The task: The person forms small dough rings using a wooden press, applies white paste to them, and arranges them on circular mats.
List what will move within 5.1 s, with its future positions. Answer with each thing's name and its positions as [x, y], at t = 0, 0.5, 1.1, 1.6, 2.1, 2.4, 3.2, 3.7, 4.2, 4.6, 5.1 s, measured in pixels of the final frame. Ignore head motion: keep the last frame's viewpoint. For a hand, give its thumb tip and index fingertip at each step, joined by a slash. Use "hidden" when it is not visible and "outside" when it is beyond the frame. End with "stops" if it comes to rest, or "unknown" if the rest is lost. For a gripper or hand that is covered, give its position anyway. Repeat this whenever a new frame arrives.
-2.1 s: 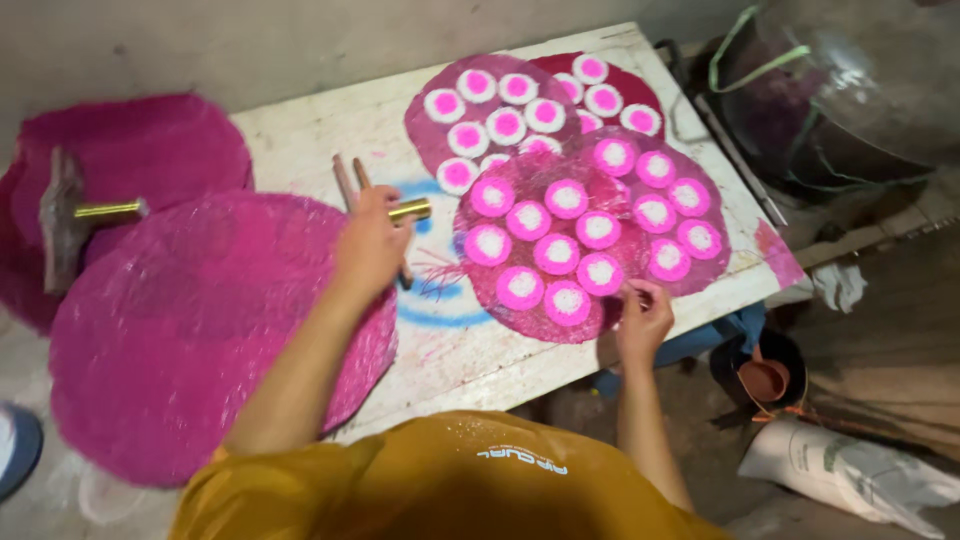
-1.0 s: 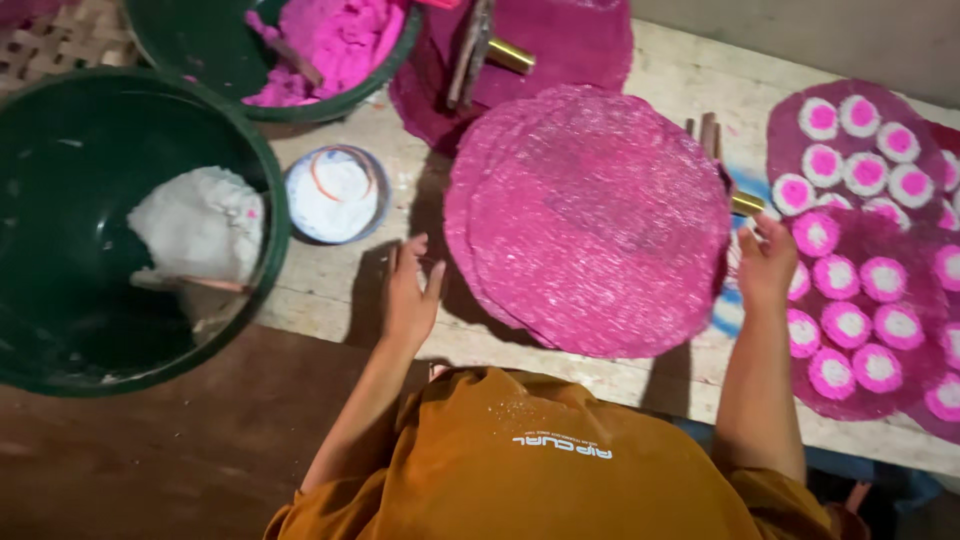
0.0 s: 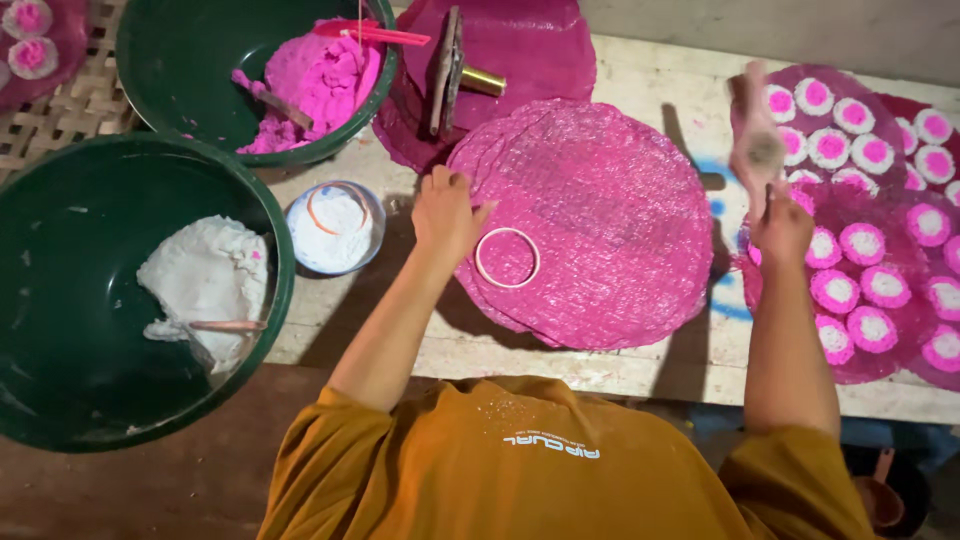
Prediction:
wooden press with brass barrel and white dough residue: [454, 75] [454, 75] [454, 75] [447, 63] [99, 289] outside [39, 474] [45, 429] [1, 444] outside outside
wooden press with brass barrel: [761, 150] [769, 148] [658, 130] [658, 130] [658, 130] hidden hidden hidden hidden hidden hidden
stack of round pink mesh mats: [579, 225] [580, 225] [561, 217] stops
wooden spatula coated in white dough: [219, 326] [219, 326] [219, 326] [219, 326] [219, 326] [219, 326] [219, 326] [219, 326] [219, 326] [167, 331] [241, 319]
left hand: [493, 210]/[468, 192] [486, 189]/[468, 167] [479, 247]/[464, 230] [359, 316]/[351, 284] [201, 288]/[127, 216] [215, 446]/[247, 415] [128, 473]/[164, 422] [154, 422]/[150, 401] [106, 425]/[90, 407] outside outside
right hand: [775, 186]/[766, 198] [747, 206]/[752, 208] [686, 77]/[691, 67] [443, 57]/[452, 50] [344, 276]/[307, 232] [206, 476]/[162, 395] [156, 259]/[104, 263] [152, 312]/[72, 376] [137, 296]/[38, 301] [181, 318]/[187, 317] [271, 308]/[214, 336]

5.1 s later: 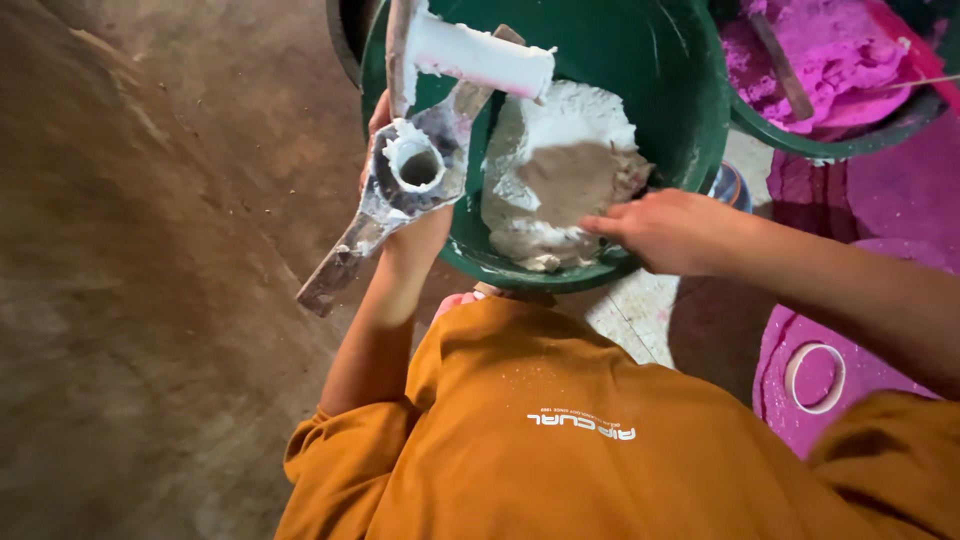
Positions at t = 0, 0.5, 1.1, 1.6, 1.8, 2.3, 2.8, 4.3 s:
wooden press with brass barrel and white dough residue: [415, 168] [425, 176] [494, 191] [557, 142] [572, 151] [499, 119] [544, 150] [535, 164]
wooden spatula coated in white dough: [603, 222] [576, 247] [673, 204] [645, 172] [638, 171] [664, 134] [629, 148] [642, 170]
left hand: [451, 141]/[415, 99] [431, 148]/[411, 107] [501, 181]/[492, 120] [560, 178]/[550, 99] [556, 164]/[563, 86] [512, 128]/[507, 76] [547, 156]/[550, 97] [559, 178]/[563, 127]
right hand: [651, 245]/[584, 220] [626, 266]/[579, 236] [721, 230]/[691, 202] [738, 230]/[721, 193] [697, 211]/[683, 183] [778, 182]/[756, 153] [715, 175]/[689, 152] [737, 209]/[697, 164]

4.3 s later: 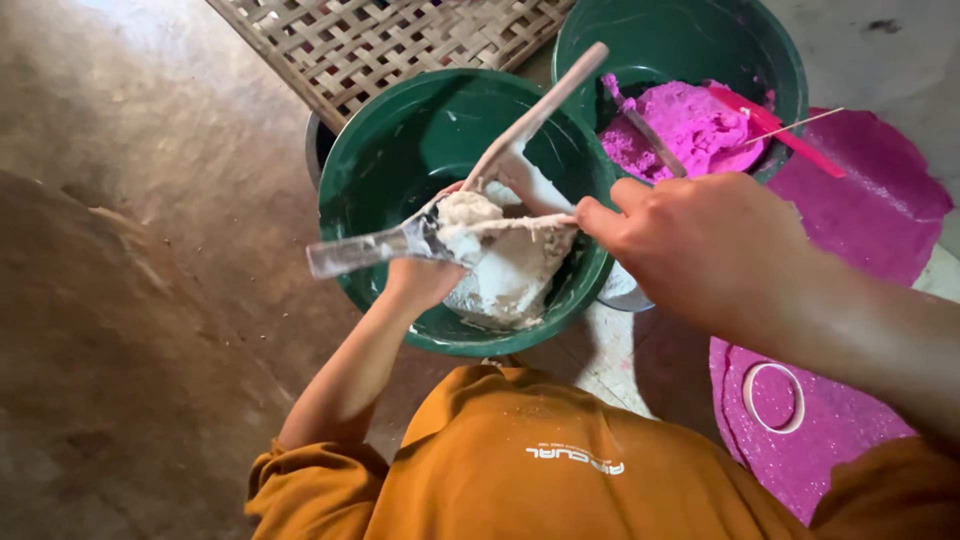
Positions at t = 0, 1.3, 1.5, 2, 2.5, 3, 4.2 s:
wooden press with brass barrel and white dough residue: [447, 228] [436, 169] [406, 160] [494, 218] [748, 369] [862, 411] [953, 395]
wooden spatula coated in white dough: [540, 222] [520, 234] [524, 227] [534, 281] stops
left hand: [495, 236]/[490, 194] [454, 170]/[418, 113] [435, 169]/[382, 106] [507, 261]/[520, 224] [709, 399]/[737, 351] [842, 448]/[868, 398] [914, 260]/[953, 254]
right hand: [626, 243]/[589, 211] [545, 261]/[530, 226] [552, 257]/[531, 225] [593, 269]/[606, 185] [884, 476]/[939, 419] [929, 520]/[899, 424] outside/[916, 447]

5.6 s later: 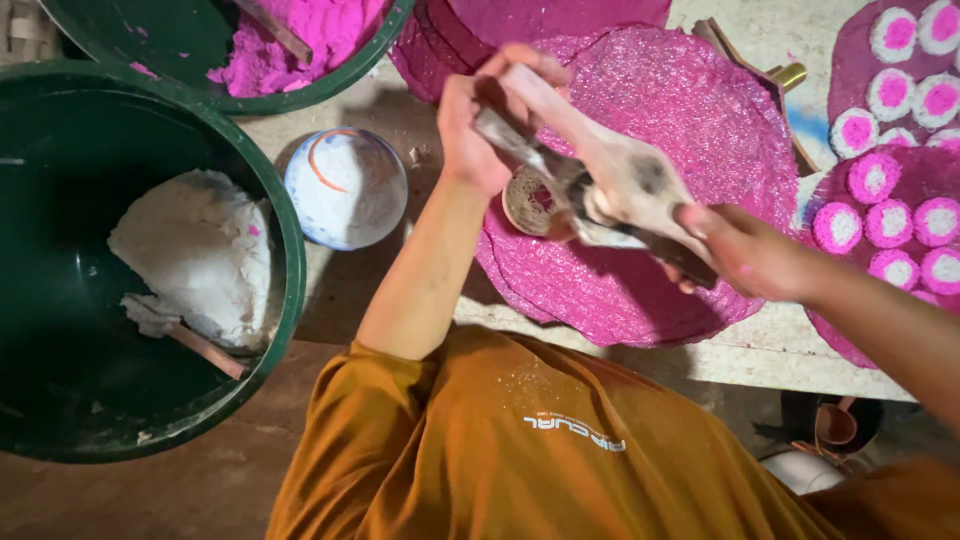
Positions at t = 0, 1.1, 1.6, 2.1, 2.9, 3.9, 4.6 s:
wooden press with brass barrel and white dough residue: [607, 192] [833, 212] [827, 210] [831, 216] [611, 99] [624, 121] [830, 168]
white plastic ring mold: [535, 202] [547, 191] [540, 193] [584, 128] [567, 146] [567, 146] [605, 113]
left hand: [486, 67]/[529, 57] [550, 244]/[581, 200] [549, 237]/[546, 149] [578, 184]/[577, 63] outside [509, 15]/[540, 32] [598, 163]/[601, 55]
right hand: [683, 206]/[677, 247] [911, 332]/[762, 282] [900, 328]/[761, 274] [896, 326]/[757, 275] [677, 108]/[671, 184] [691, 133]/[707, 185] [895, 247]/[775, 236]

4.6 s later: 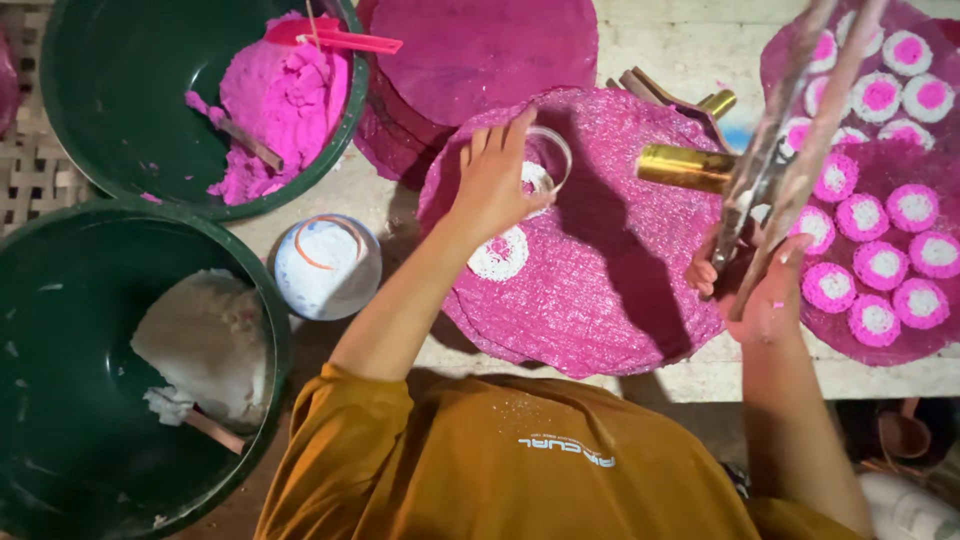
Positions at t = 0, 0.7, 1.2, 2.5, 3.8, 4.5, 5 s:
wooden press with brass barrel and white dough residue: [753, 177] [735, 208] [677, 183] [539, 158] outside [200, 449] [194, 444]
stack of round pink mesh mats: [578, 229] [568, 244] [600, 245] stops
white plastic ring mold: [538, 159] [514, 213] stops
left hand: [549, 202]/[531, 111] [422, 206]/[428, 194] [462, 230]/[463, 205] [443, 69]/[456, 101] outside/[441, 494] [268, 466]/[289, 446] [231, 489]/[248, 450]
right hand: [827, 239]/[722, 245] [775, 262]/[675, 257] [742, 227]/[635, 241] [585, 169]/[606, 178] outside [290, 349]/[238, 345] [236, 432]/[175, 531]

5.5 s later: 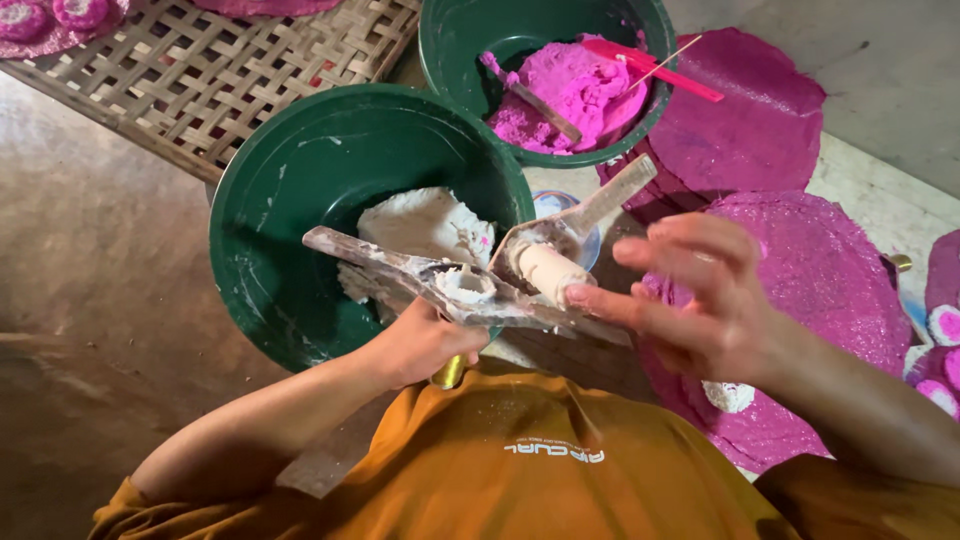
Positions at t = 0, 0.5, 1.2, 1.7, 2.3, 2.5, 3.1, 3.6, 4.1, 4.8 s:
wooden press with brass barrel and white dough residue: [468, 289] [275, 285] [280, 304] [287, 312] [308, 303] [382, 265] [416, 267] [386, 260] [312, 245] [329, 229]
wooden spatula coated in white dough: [417, 304] [417, 304] [427, 278] [464, 323] [462, 272] [460, 269] [454, 260] [449, 252] [436, 209] [427, 272]
left hand: [484, 338]/[498, 321] [324, 267]/[265, 234] [313, 270]/[246, 247] [320, 281]/[246, 248] [330, 269]/[272, 237] [410, 280]/[386, 226] [441, 287]/[422, 218] [422, 267]/[404, 209] [349, 218]/[305, 177] [365, 227]/[330, 193]
right hand: [632, 283]/[576, 296] [446, 298]/[443, 282] [454, 288]/[429, 271] [521, 335]/[476, 308] [512, 270]/[482, 255] [464, 267]/[455, 255] [483, 295]/[476, 281] [522, 267]/[507, 250] [492, 238]/[451, 191] [464, 294]/[435, 260]

